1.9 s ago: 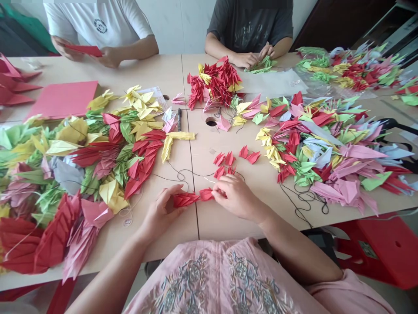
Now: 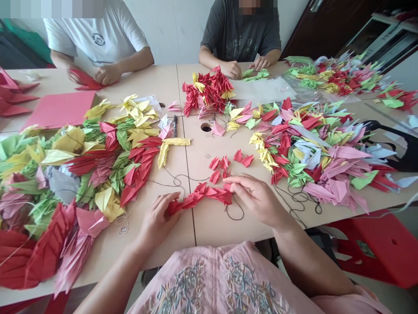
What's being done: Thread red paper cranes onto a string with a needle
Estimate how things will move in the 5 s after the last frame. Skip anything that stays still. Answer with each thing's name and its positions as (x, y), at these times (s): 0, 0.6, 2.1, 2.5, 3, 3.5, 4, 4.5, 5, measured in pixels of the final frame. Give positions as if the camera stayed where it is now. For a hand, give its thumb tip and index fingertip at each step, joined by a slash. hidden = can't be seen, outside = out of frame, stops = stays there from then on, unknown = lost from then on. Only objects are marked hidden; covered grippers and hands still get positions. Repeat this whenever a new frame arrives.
long string of red paper cranes: (199, 194) (204, 200) (247, 207) (233, 202) (221, 203) (219, 203) (221, 202) (224, 202) (224, 203)
short string of red paper cranes: (219, 167) (219, 167) (219, 167) (221, 160) (225, 163) (229, 156) (226, 166) (219, 148) (216, 153)
thin metal needle: hidden hidden (288, 188) (284, 184) (277, 188) (276, 195) (276, 195) (271, 189) (294, 179)
left hand: (179, 208)/(180, 195) (164, 207)/(165, 193) (233, 195)/(236, 197) (237, 173)/(236, 177) (228, 117)/(224, 112) (222, 56)/(228, 47) (233, 151)/(231, 145) (229, 167)/(229, 162) (273, 234)/(269, 220)
right hand: (232, 184)/(222, 182) (305, 181)/(295, 174) (294, 215)/(279, 209) (292, 216)/(277, 211) (285, 218)/(269, 212) (283, 220)/(267, 216) (280, 220)/(265, 214) (276, 217)/(263, 211) (301, 228)/(291, 212)

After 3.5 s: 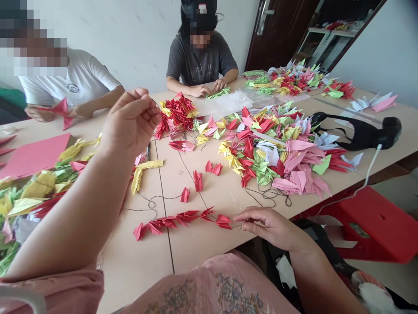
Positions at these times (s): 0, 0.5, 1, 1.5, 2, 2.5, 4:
long string of red paper cranes: (183, 219) (186, 218) (187, 217) (178, 219) (179, 237) (159, 228) (126, 199)
short string of red paper cranes: (191, 172) (194, 180) (191, 164) (187, 167) stops
thin metal needle: (235, 200) (236, 199) (231, 195) (227, 185) hidden hidden (175, 188)
left hand: (150, 99)/(146, 95) (192, 166)/(192, 161) (201, 181)/(202, 175) (234, 239)/(233, 226) (206, 218)/(203, 228) (174, 195)/(174, 205) (134, 172)/(144, 156)
right hand: (240, 224)/(231, 222) (240, 224)/(231, 220) (236, 221)/(228, 218) (236, 228)/(223, 216) (235, 193)/(229, 187) (222, 193)/(222, 192) (154, 164)/(163, 169)

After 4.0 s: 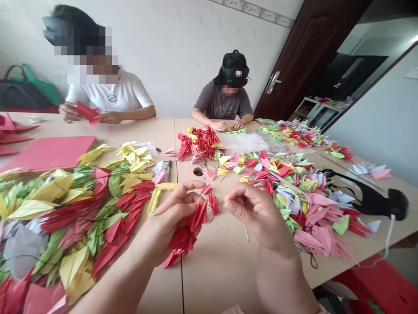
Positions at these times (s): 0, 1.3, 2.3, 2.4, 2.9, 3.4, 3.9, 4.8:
long string of red paper cranes: (187, 234) (218, 217) (204, 251) (204, 251) (203, 250) (212, 235) (221, 216) (227, 217)
thin metal needle: (248, 234) hidden hidden hidden hidden hidden (250, 225) hidden
left hand: (196, 203)/(201, 186) (212, 222)/(214, 208) (212, 225)/(221, 219) (213, 225)/(220, 221) (212, 219)/(215, 219) (207, 199)/(232, 228) (224, 228)/(224, 207) (222, 249)/(231, 214)
right hand: (224, 200)/(226, 207) (240, 194)/(237, 208) (230, 222)/(224, 221) (227, 219)/(219, 221) (228, 214)/(217, 216) (228, 198)/(231, 205) (250, 184)/(253, 198) (249, 192)/(247, 196)

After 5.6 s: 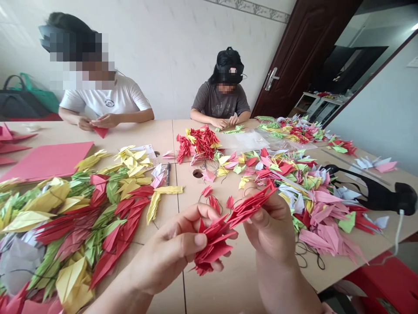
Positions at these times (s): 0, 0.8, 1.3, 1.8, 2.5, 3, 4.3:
long string of red paper cranes: (225, 227) (216, 229) (212, 225) (219, 216) (213, 209) (232, 198) (226, 196)
left hand: (208, 239)/(217, 224) (206, 231)/(219, 218) (203, 226)/(211, 213) (209, 222)/(219, 206) (206, 217)/(211, 207) (221, 245)/(210, 190) (203, 210)/(203, 197)
right hand: (248, 209)/(247, 214) (228, 220)/(230, 222) (224, 221)/(218, 221) (230, 203)/(229, 205) (211, 216)/(210, 212) (237, 187)/(237, 204) (227, 188)/(235, 208)

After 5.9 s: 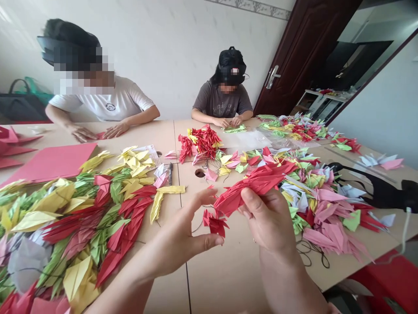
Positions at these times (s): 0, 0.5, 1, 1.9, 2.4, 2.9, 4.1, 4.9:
long string of red paper cranes: (243, 194) (249, 192) (260, 187) (247, 198) (231, 195) (236, 195) (244, 198) (233, 200)
left hand: (221, 235)/(219, 193) (221, 222)/(219, 222) (214, 223)/(213, 220) (202, 215)/(214, 229) (207, 214)/(200, 213) (202, 211)/(208, 193) (205, 205)/(204, 211) (206, 206)/(203, 210)
right hand: (241, 188)/(237, 200) (254, 185)/(257, 207) (264, 179)/(264, 198) (234, 201)/(242, 216) (222, 200)/(220, 208) (229, 197)/(234, 208) (236, 199)/(237, 208) (213, 211)/(215, 208)

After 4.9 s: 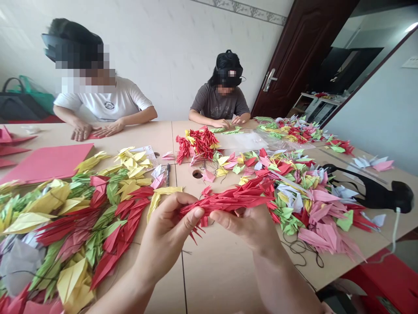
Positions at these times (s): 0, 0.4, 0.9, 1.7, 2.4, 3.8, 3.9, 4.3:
long string of red paper cranes: (229, 201) (230, 199) (243, 186) (242, 190) (242, 197) (215, 237) (213, 250) (211, 258)
left hand: (202, 207)/(199, 211) (201, 207)/(204, 209) (196, 205)/(196, 191) (195, 199)/(194, 195) (191, 199)/(189, 196) (199, 242)/(199, 242) (198, 252)/(198, 253) (192, 266)/(199, 260)
right hand: (209, 212)/(211, 208) (213, 205)/(216, 206) (236, 188)/(241, 185) (234, 189)/(240, 191) (222, 198)/(224, 197) (206, 257)/(202, 230) (210, 271)/(203, 236) (234, 271)/(227, 240)

